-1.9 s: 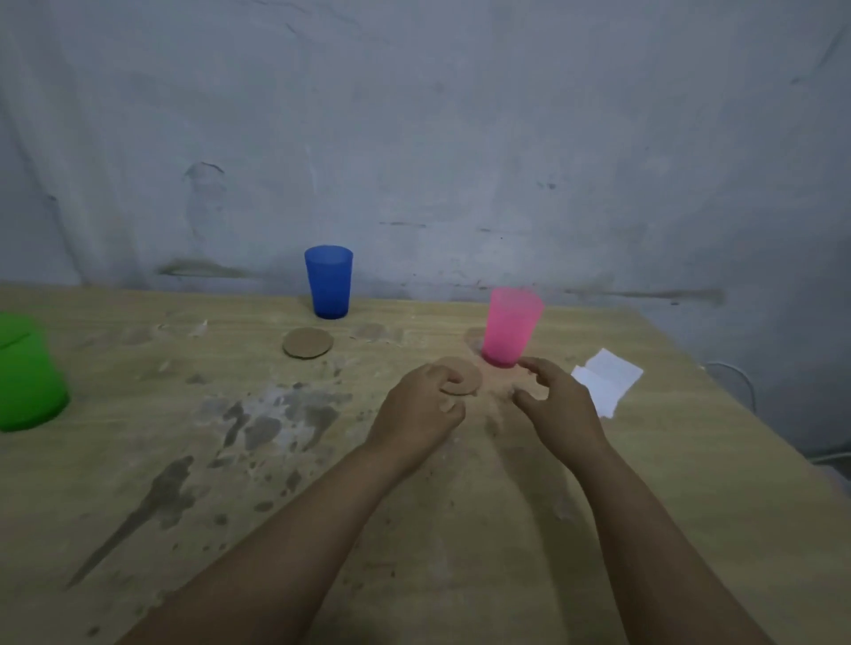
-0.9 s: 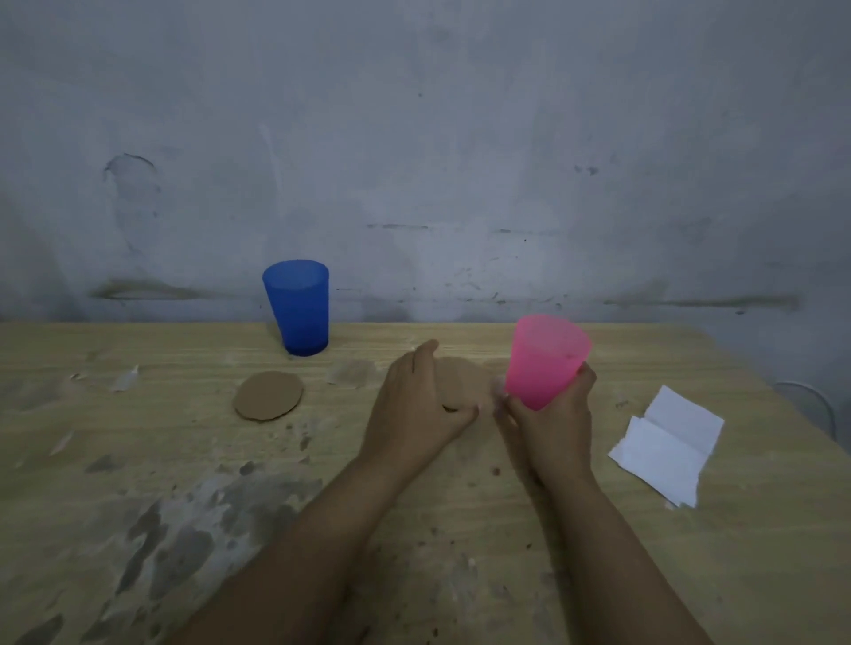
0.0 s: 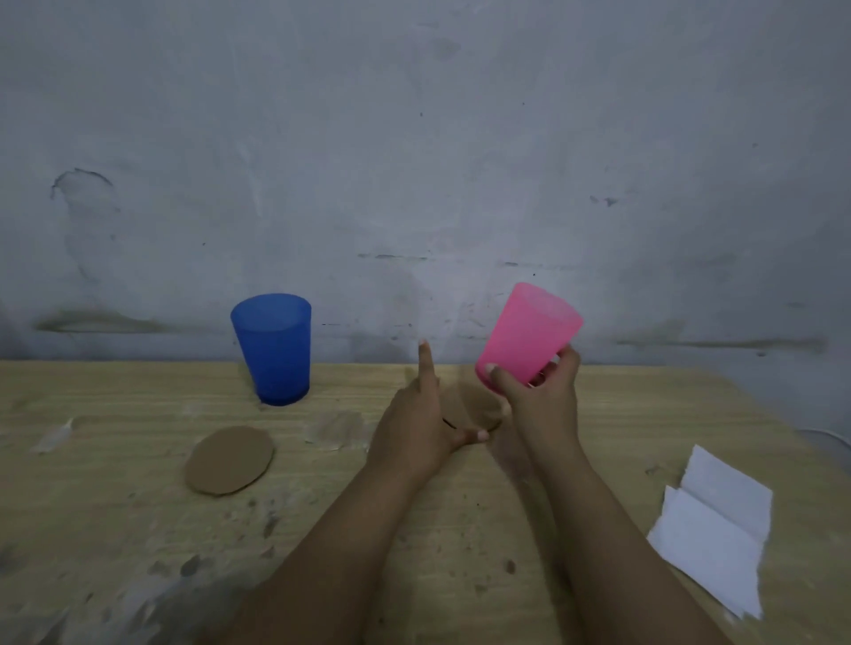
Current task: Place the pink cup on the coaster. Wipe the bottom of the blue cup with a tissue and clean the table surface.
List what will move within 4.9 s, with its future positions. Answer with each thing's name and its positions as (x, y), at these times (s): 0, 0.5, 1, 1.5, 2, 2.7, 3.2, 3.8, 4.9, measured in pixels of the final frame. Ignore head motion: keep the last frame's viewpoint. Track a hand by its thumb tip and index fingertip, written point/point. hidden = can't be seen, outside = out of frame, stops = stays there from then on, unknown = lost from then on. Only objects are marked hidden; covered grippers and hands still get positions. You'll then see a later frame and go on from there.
pink plastic cup: (528, 338) (486, 361) (481, 365) stops
white tissue: (729, 492) (729, 492) (729, 492) (729, 492) (729, 492) (710, 493) (721, 490) (721, 490) (724, 481)
white tissue: (707, 551) (707, 551) (707, 551) (707, 551) (707, 551) (723, 567) (729, 565) (733, 564) (751, 576)
left hand: (491, 433)/(419, 335) (491, 416)/(405, 330) (483, 418)/(406, 335) (494, 487)/(486, 430) (702, 517)/(718, 505) (723, 522)/(708, 494) (718, 520)/(689, 482) (674, 486)/(678, 475) (672, 487)/(735, 467)
right hand: (485, 368)/(538, 339) (466, 407)/(493, 352) (456, 417)/(505, 342) (549, 464)/(560, 412) (787, 528)/(772, 502) (749, 508)/(753, 468) (756, 517)/outside (764, 525)/(809, 453) (746, 509)/(735, 502)

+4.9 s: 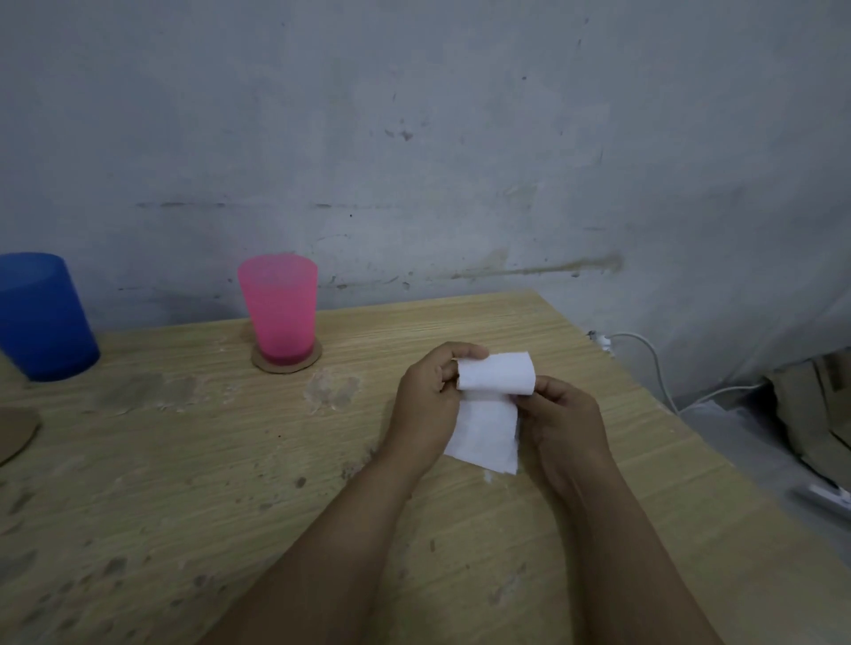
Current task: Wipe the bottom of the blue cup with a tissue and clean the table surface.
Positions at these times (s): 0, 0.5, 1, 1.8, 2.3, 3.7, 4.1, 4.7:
blue plastic cup: (40, 317) (40, 317) (40, 317) (40, 317) (40, 317) (40, 317) (47, 315) outside
white tissue: (496, 374) (486, 394) (512, 392) (497, 388) (371, 379) (146, 326) (125, 330) (84, 336)
white tissue: (484, 434) (484, 434) (484, 434) (426, 391) hidden (342, 391) stops
left hand: (452, 386)/(489, 358) (447, 386)/(484, 341) (461, 380)/(458, 320) (429, 372)/(415, 345) (280, 396)/(301, 359) (37, 339)/outside (59, 343)/outside outside
right hand: (511, 393)/(501, 389) (506, 385)/(488, 393) (529, 388)/(524, 374) (499, 402)/(503, 354) (385, 388)/(382, 341) (152, 357)/(144, 298) (137, 360)/(138, 300) (77, 365)/(81, 298)

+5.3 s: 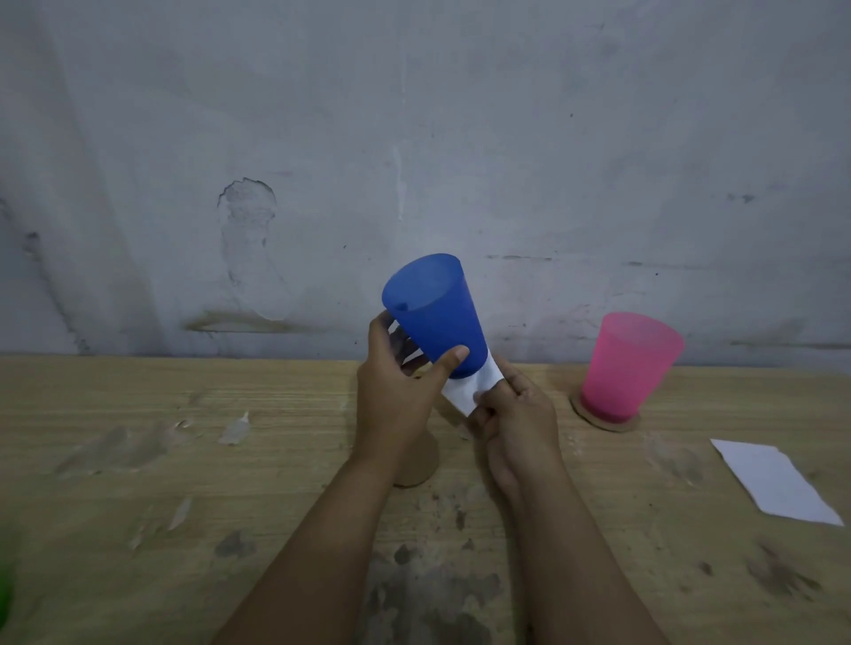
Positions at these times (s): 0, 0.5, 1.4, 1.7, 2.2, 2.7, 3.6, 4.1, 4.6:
blue plastic cup: (437, 315) (431, 316) (445, 323) (446, 323) (431, 318) (429, 318) (341, 342) stops
white tissue: (469, 382) (460, 384) (475, 390) (478, 393) (477, 379) (477, 375) (465, 387) (480, 372) (459, 367)
left hand: (465, 351)/(414, 307) (456, 352)/(404, 308) (472, 356)/(418, 314) (473, 358)/(420, 315) (459, 352)/(405, 311) (455, 353)/(402, 308) (350, 363)/(279, 305) (465, 366)/(459, 338) (425, 362)/(426, 352)
right hand: (477, 403)/(475, 354) (466, 395)/(456, 363) (483, 377)/(464, 352) (483, 382)/(464, 357) (485, 378)/(468, 350) (488, 381)/(471, 356) (482, 383)/(481, 351) (489, 374)/(501, 336) (474, 375)/(474, 349)

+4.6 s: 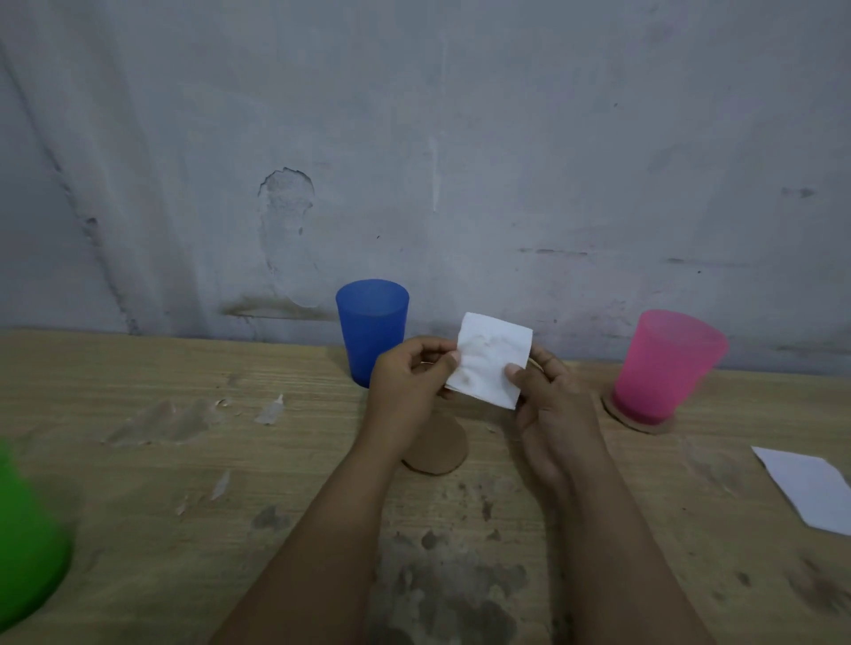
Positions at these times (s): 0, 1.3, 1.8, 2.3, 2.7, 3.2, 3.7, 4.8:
white tissue: (489, 359) (482, 369) (493, 362) (488, 358) (436, 363) (434, 372) (448, 380) (451, 374)
left hand: (455, 353)/(457, 343) (455, 359)/(452, 342) (471, 377)/(475, 354) (396, 420)/(402, 387) (384, 417)/(395, 382) stops
right hand: (503, 368)/(504, 342) (481, 390)/(478, 360) (508, 375)/(496, 357) (507, 362)/(495, 346) (456, 375)/(440, 360) (445, 386)/(432, 381) (466, 381)/(444, 374) (460, 378)/(443, 370)

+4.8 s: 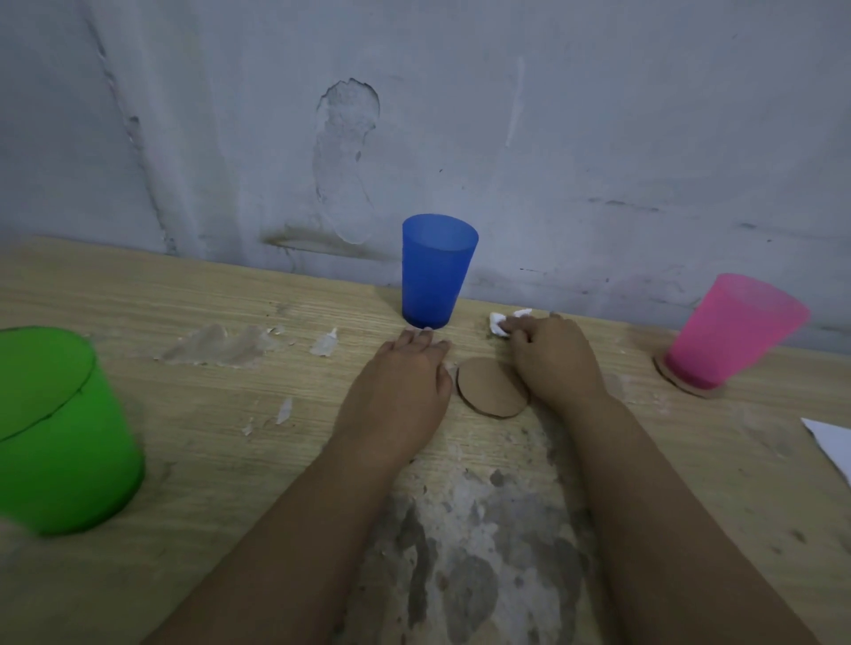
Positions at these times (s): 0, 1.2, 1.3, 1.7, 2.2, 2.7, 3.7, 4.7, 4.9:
white tissue: (505, 323) (496, 332) (504, 320) (487, 324) (513, 324) (475, 333) (484, 322) (468, 315) (472, 324)
right hand: (516, 328)/(495, 319) (502, 321)/(494, 334) (505, 322)/(497, 325) (497, 325)/(482, 321) (514, 320)/(508, 330) (488, 338)/(461, 326) (492, 339)/(470, 315) (476, 328)/(455, 308) (481, 331)/(463, 325)

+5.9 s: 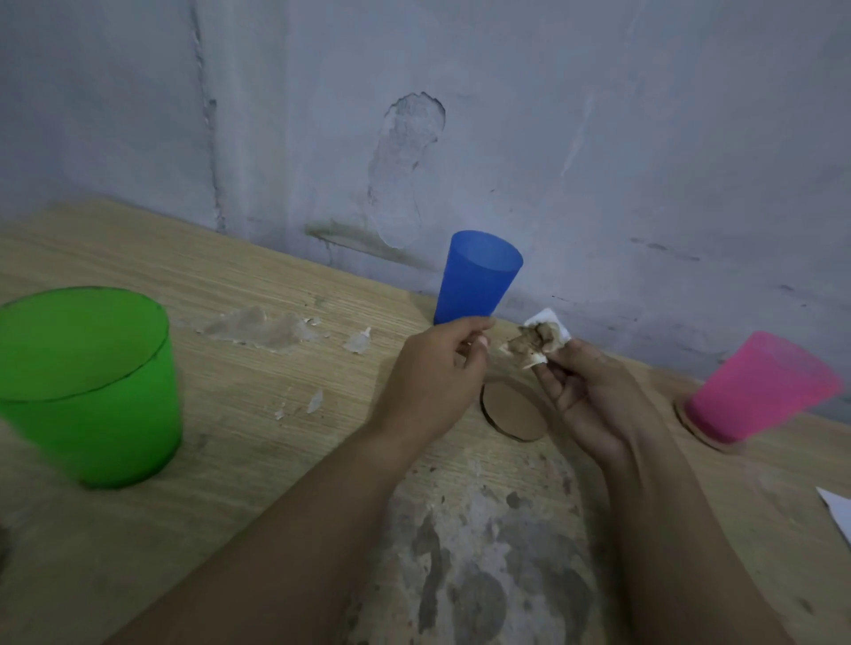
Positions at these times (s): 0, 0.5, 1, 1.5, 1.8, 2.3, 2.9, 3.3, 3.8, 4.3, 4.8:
white tissue: (535, 339) (507, 347) (488, 347) (501, 359) (495, 358) (537, 339) (535, 328) (506, 347) (515, 355) (545, 341) (519, 360)
left hand: (482, 336)/(496, 315) (495, 339)/(488, 318) (497, 345)/(484, 314) (492, 355)/(494, 329) (493, 344)/(492, 333) (503, 374)/(534, 359) (468, 358)/(489, 355) (469, 360)/(489, 359) stops
right hand: (543, 347)/(543, 339) (524, 349)/(520, 339) (511, 354)/(487, 343) (505, 352)/(500, 343) (503, 357)/(498, 347) (533, 336)/(535, 328) (544, 323)/(540, 319) (514, 344)/(499, 340) (522, 351)/(513, 348) (560, 340)/(545, 338) (533, 355)/(514, 353)

